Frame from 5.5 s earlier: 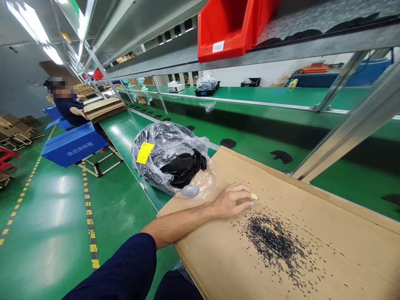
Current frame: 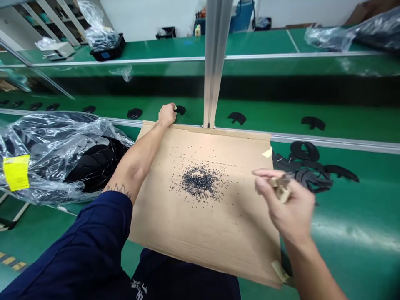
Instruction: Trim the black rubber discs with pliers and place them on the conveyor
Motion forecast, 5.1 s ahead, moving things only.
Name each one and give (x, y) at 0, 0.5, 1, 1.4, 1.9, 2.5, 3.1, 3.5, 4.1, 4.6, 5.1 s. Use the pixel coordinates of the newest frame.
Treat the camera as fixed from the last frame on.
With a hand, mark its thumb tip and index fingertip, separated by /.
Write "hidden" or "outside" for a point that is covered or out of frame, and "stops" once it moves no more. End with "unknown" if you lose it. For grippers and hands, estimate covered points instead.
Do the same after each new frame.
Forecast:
pliers with yellow taped handles: (282, 187) (205, 191) (220, 178) (222, 184) (220, 185) (215, 193) (211, 197) (210, 197) (230, 177) (213, 183) (210, 187)
black crescent rubber piece: (180, 109) (185, 187) (204, 178) (207, 184) (204, 183) (196, 188) (190, 192) (189, 192) (186, 182) stops
black oval disc: (117, 181) (117, 181) (128, 171) (194, 182) (194, 184) (192, 189) (186, 192) (185, 192) (183, 182) stops
left hand: (176, 112)/(178, 109) (178, 181)/(184, 178) (133, 172)/(131, 175) (198, 177)/(198, 171) (197, 181)/(199, 172) (199, 191)/(198, 186) (196, 197)/(198, 183) (196, 197)/(198, 185) (195, 185)/(197, 177) (193, 184)/(197, 175) (191, 184)/(197, 178)
right hand: (261, 175)/(255, 175) (190, 187)/(189, 184) (200, 179)/(207, 171) (203, 184)/(205, 176) (199, 184)/(203, 178) (201, 191)/(201, 188) (198, 192)/(197, 192) (196, 192)/(197, 193) (220, 172)/(219, 174) (206, 189)/(207, 173) (207, 190)/(205, 178)

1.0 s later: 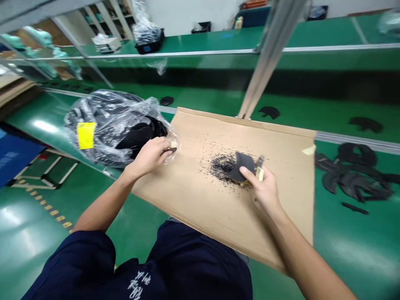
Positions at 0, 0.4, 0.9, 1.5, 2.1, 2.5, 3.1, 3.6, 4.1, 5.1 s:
pliers with yellow taped handles: (259, 168) (261, 174) (259, 175) (252, 182) (249, 184) (248, 184) (272, 168) (250, 172) (246, 177) (244, 176)
black crescent rubber piece: (242, 166) (245, 172) (242, 170) (233, 174) (230, 175) (228, 175) (225, 166) (227, 166) (226, 168) (225, 169)
black oval disc: (170, 149) (233, 167) (233, 169) (230, 173) (226, 173) (226, 174) (223, 165) (225, 166) stops
left hand: (172, 152)/(169, 154) (234, 165)/(233, 160) (234, 168)/(234, 161) (234, 178)/(233, 174) (235, 180)/(239, 168) (235, 181)/(237, 170) (232, 171)/(235, 164) (229, 170)/(235, 162) (228, 169)/(236, 164) (231, 174)/(238, 164)
right hand: (239, 165)/(243, 161) (242, 171)/(242, 165) (237, 170)/(239, 167) (237, 178)/(237, 175) (234, 178)/(234, 177) (233, 178)/(233, 178) (261, 162)/(258, 166) (241, 177)/(245, 163) (242, 179)/(241, 167) (242, 176)/(241, 168)

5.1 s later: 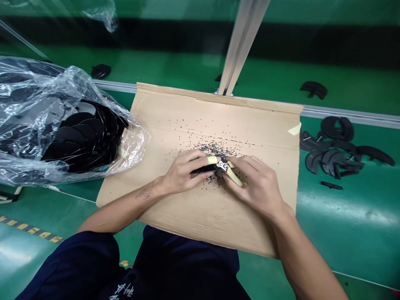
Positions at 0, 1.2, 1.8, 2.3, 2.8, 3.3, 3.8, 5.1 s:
pliers with yellow taped handles: (228, 170) (232, 188) (233, 173) (231, 175) (231, 175) (232, 176) (241, 161) (235, 167)
black crescent rubber piece: (205, 168) (206, 167) (210, 172) (213, 177) (213, 176) (215, 177) (223, 163) (167, 71)
black oval disc: (203, 169) (204, 167) (208, 172) (211, 176) (211, 176) (212, 177) (221, 163) (167, 72)
left hand: (213, 171)/(221, 159) (209, 166)/(212, 159) (204, 164)/(213, 163) (208, 170)/(215, 169) (207, 171)/(214, 169) (212, 174)/(216, 171) (209, 160)/(215, 158) (167, 65)/(160, 60)
right hand: (227, 171)/(224, 159) (223, 187)/(219, 172) (232, 173)/(229, 160) (231, 173)/(229, 163) (231, 175)/(229, 164) (231, 176)/(226, 167) (241, 164)/(240, 154) (237, 166)/(234, 154)

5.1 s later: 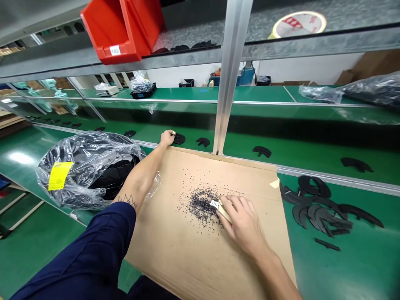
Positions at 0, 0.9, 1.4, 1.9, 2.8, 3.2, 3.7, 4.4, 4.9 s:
pliers with yellow taped handles: (219, 208) (230, 206) (220, 213) (220, 211) (220, 206) (223, 206) (221, 207) (221, 209) (222, 213)
black crescent rubber piece: (178, 138) (162, 145) stops
black oval disc: (178, 139) (162, 146) stops
black crescent rubber piece: (203, 142) (200, 140) (205, 205) (206, 208) (207, 213) (206, 208) (204, 209) stops
black oval disc: hidden hidden hidden (147, 164) (196, 207) (194, 200) (198, 205) stops
left hand: (178, 135)/(175, 133) (194, 142)/(194, 144) (164, 188)/(164, 189) (142, 156)/(144, 154) (204, 211)/(206, 198) (197, 198)/(195, 199) (199, 204)/(200, 196) (200, 202)/(198, 196) (200, 205)/(197, 206)
right hand: (221, 207)/(218, 197) (226, 204)/(224, 186) (209, 210)/(210, 206) unknown

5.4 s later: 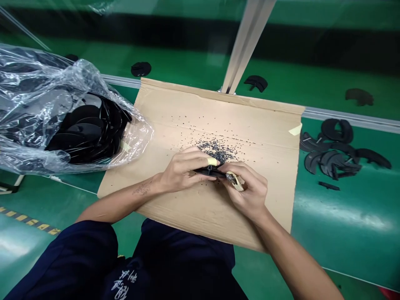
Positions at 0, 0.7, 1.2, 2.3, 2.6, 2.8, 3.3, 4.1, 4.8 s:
pliers with yellow taped handles: (234, 181) (233, 180) (237, 176) (237, 181) (232, 170) (232, 170) (229, 171) (236, 168) (233, 168)
black crescent rubber piece: (210, 172) (212, 174) (209, 172) (209, 169) (206, 164) (206, 165) (207, 169) (209, 161) (210, 167)
black oval disc: (207, 172) (209, 174) (206, 171) (206, 169) (203, 164) (203, 165) (204, 168) (206, 161) (208, 167)
left hand: (217, 178)/(221, 164) (213, 177)/(220, 166) (217, 179)/(220, 165) (215, 179)/(220, 163) (211, 169)/(218, 158) (211, 170)/(218, 159) (212, 173)/(218, 163) (206, 163)/(211, 153) (206, 165)/(216, 158)
right hand: (222, 173)/(219, 173) (219, 174)/(218, 174) (217, 173)/(219, 171) (224, 173)/(223, 170) (231, 165)/(225, 159) (230, 166)/(223, 158) (232, 164)/(226, 162) (225, 166)/(225, 159) (234, 163)/(228, 158)

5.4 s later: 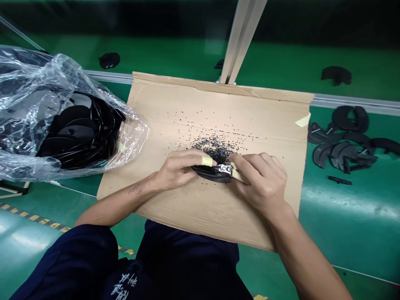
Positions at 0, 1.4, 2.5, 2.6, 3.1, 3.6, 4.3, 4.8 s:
pliers with yellow taped handles: (231, 170) (253, 184) (244, 164) (249, 163) (225, 187) (254, 165) (249, 168) (241, 171)
black crescent rubber piece: (212, 172) (225, 170) (172, 59) stops
black oval disc: (209, 172) (223, 170) (172, 61) stops
black crescent rubber piece: (220, 64) (220, 64) (220, 50) (220, 35) (200, 182) (229, 170) (229, 173) (222, 174)
black oval disc: hidden hidden hidden hidden hidden (85, 103) (213, 155) (208, 170)
left hand: (206, 167)/(216, 164) (221, 172)/(232, 163) (214, 58)/(212, 58) (207, 52)/(206, 56) (177, 172)/(172, 170) (77, 99)/(82, 93) (218, 169)/(226, 169) (220, 166)/(211, 161)
right hand: (236, 161)/(227, 157) (235, 179)/(237, 179) (246, 161)/(240, 156) (247, 160)/(241, 153) (217, 181)/(211, 182) (227, 162)/(237, 166) (227, 170)/(227, 166) (219, 170)/(224, 168)

